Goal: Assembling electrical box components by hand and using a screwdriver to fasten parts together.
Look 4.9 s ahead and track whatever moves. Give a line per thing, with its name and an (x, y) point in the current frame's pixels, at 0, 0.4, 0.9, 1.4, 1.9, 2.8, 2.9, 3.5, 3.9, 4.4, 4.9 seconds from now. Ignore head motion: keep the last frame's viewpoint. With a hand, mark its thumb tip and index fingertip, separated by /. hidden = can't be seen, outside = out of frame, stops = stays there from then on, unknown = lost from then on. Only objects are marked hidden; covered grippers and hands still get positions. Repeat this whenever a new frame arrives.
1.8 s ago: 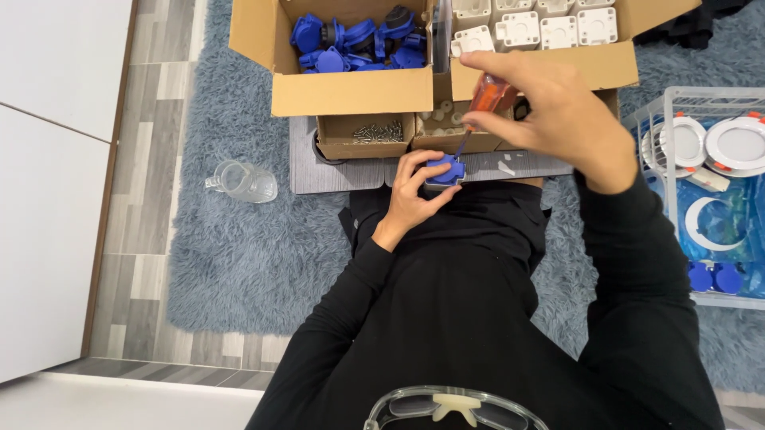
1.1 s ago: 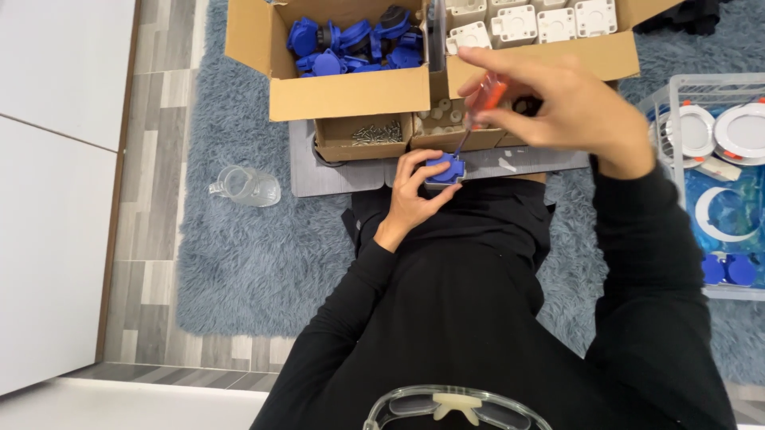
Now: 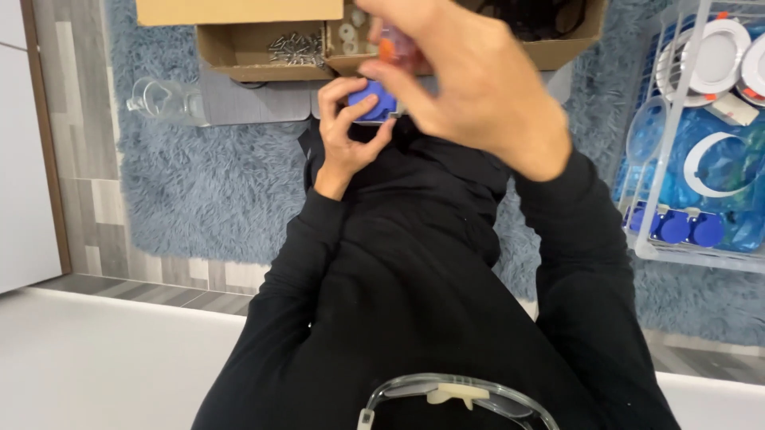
orange-handled screwdriver: (396, 53) (383, 43) (313, 15) (382, 24) (448, 64) (464, 77) (465, 78) (467, 80) stops
white socket box with blue cap: (373, 104) (372, 93) (367, 85) (325, 59) stops
left hand: (395, 113)/(381, 90) (391, 100)/(376, 76) (397, 102)/(383, 75) (329, 72)/(316, 48) (310, 65)/(307, 24) (238, 3)/outside outside (278, 40)/(274, 22) (305, 74)/(300, 61) (301, 63)/(304, 51) (309, 69)/(309, 56)
right hand: (375, 51)/outside (341, 26)/outside (335, 19)/outside (427, 38)/(465, 25) (512, 72)/(540, 59) (530, 87)/(559, 74) (531, 89)/(560, 76) (529, 90)/(559, 77) (519, 93)/(550, 77) (530, 91)/(560, 77) (526, 93)/(558, 77)

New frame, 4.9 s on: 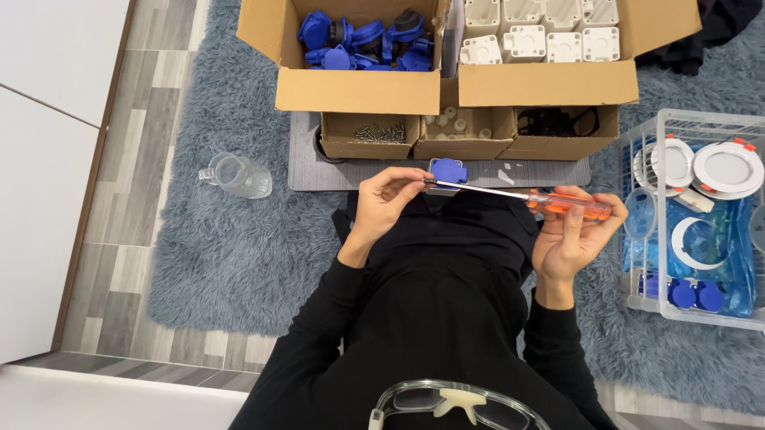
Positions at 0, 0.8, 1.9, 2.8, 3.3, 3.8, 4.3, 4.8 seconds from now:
orange-handled screwdriver: (531, 198) (586, 164) (509, 142) (504, 144) (503, 141) (509, 140) (504, 149) (501, 144)
small metal screw: (427, 180) hidden (456, 184) (456, 186) (460, 186) (461, 186) (463, 187) hidden
left hand: (422, 182)/(424, 173) (452, 203)/(447, 178) (457, 190)/(449, 179) stops
right hand: (585, 207)/(605, 198) (615, 163)/(676, 133) (493, 144)/(523, 94) (486, 152)/(506, 101) (489, 145)/(503, 75) (485, 143)/(512, 98) (514, 171)/(498, 90) (459, 145)/(499, 98)

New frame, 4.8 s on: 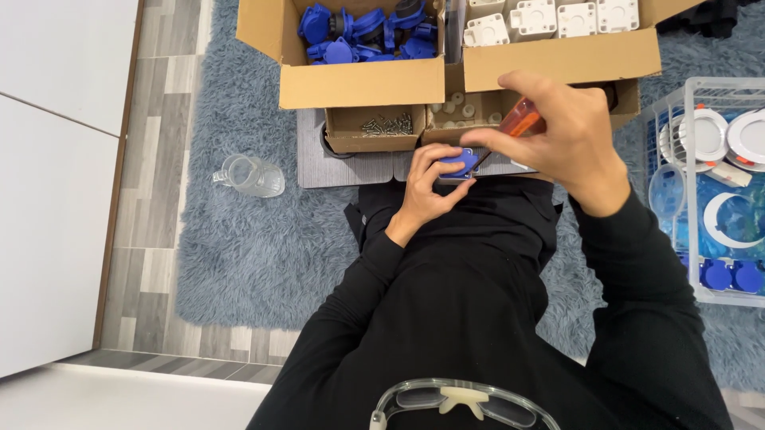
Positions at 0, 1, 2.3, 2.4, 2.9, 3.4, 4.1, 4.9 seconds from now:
orange-handled screwdriver: (510, 128) (508, 131) (508, 143) (503, 145) (506, 135) (506, 130) (516, 135) (497, 129)
right hand: (466, 132)/(505, 79) (470, 126)/(502, 76) (529, 163)/(495, 88) (515, 163)/(491, 97) (471, 138)/(500, 84) (495, 146)/(502, 82) (517, 146)/(522, 85) (501, 127)/(546, 101)

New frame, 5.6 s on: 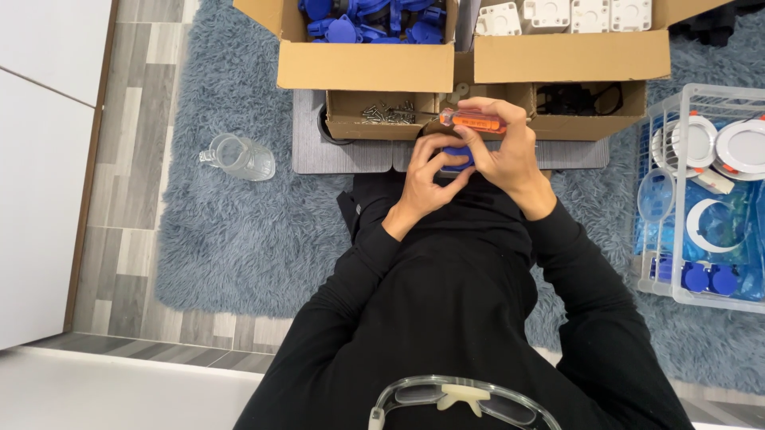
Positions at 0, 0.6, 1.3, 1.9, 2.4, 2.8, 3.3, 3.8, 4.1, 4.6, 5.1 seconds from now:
orange-handled screwdriver: (460, 119) (465, 122) (503, 140) (518, 155) (530, 157) (525, 163) (465, 177) (409, 146) (418, 143) (456, 134) (462, 143)
small metal screw: hidden hidden (390, 117) (400, 139) (413, 164) (404, 182) (421, 183) (443, 185) (450, 182) hidden hidden
left hand: (474, 167)/(469, 158) (470, 169)/(465, 155) (395, 127)/(389, 103) (397, 143)/(399, 135) (406, 168)/(407, 162) (438, 191)/(436, 167) (469, 197)/(472, 156) (434, 163)/(394, 112) (443, 158)/(408, 111) (475, 156)/(463, 100) (457, 124)/(492, 100)
right hand: (454, 122)/(483, 109) (460, 125)/(492, 111) (526, 146)/(569, 138) (551, 158)/(594, 152) (559, 162)/(600, 145) (560, 157)/(596, 127) (484, 185)/(504, 139) (450, 186)/(471, 157) (445, 186)/(470, 159) (447, 182)/(475, 153) (441, 181)/(470, 153)

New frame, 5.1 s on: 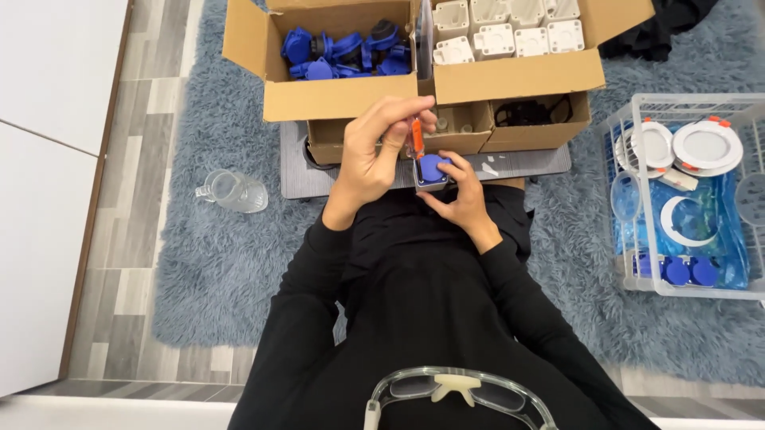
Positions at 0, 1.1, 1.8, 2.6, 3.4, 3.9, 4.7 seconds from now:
left hand: (409, 125)/(436, 103) (436, 142)/(442, 105) (428, 139)/(443, 110) (438, 149)/(440, 110) (431, 151)/(439, 115) (431, 149)/(435, 113) (423, 144)/(437, 112)

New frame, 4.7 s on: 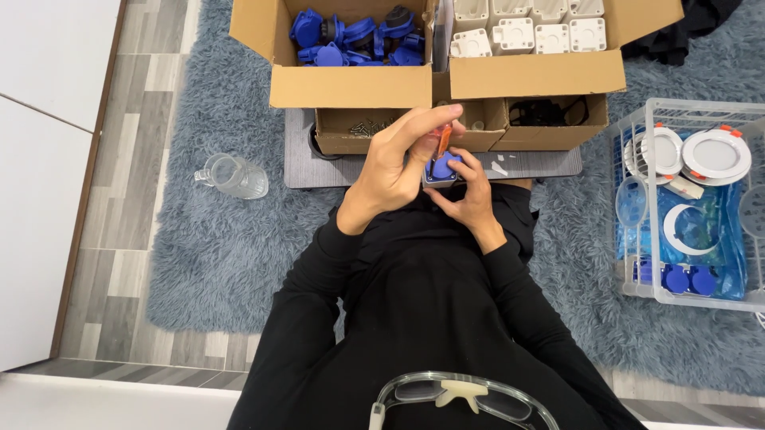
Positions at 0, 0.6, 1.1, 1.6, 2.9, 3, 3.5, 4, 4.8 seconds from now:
orange-handled screwdriver: (441, 143) (443, 143) (441, 139) (437, 135) (431, 129) (433, 129) (439, 132) (439, 141) (339, 121)
left hand: (445, 140)/(464, 107) (457, 153)/(462, 110) (455, 152)/(459, 112) (449, 144)/(456, 106) (445, 142)/(445, 95) (440, 140)/(449, 94) (441, 145)/(448, 99) (454, 156)/(450, 104) (353, 121)/(307, 112)

